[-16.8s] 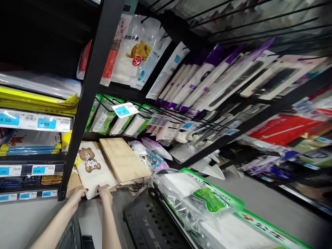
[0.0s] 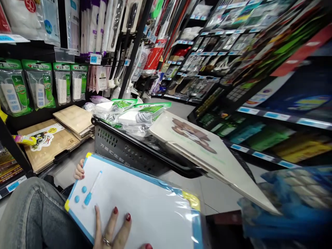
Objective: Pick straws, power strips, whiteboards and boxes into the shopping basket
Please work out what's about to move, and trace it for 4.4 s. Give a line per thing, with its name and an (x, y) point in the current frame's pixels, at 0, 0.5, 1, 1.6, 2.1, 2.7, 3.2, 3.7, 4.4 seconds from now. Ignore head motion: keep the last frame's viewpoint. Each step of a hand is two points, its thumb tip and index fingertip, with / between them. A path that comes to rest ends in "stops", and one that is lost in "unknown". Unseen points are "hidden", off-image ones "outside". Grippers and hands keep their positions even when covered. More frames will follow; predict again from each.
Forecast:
blue-framed whiteboard with yellow corners: (132, 207) (127, 210) (63, 166) (65, 173) (75, 147) (207, 140) (210, 147) (238, 141) (223, 135)
left hand: (131, 239)/(137, 232) (133, 243)/(152, 248) (53, 189)/(47, 176) (49, 186)/(43, 171) unknown

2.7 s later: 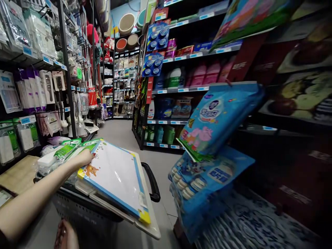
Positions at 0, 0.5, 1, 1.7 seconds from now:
blue-framed whiteboard with yellow corners: (117, 176) (122, 180) (123, 178) (119, 173)
left hand: (95, 155)/(94, 159) (100, 162)/(98, 156) (121, 185)/(120, 177) (114, 199)/(114, 172)

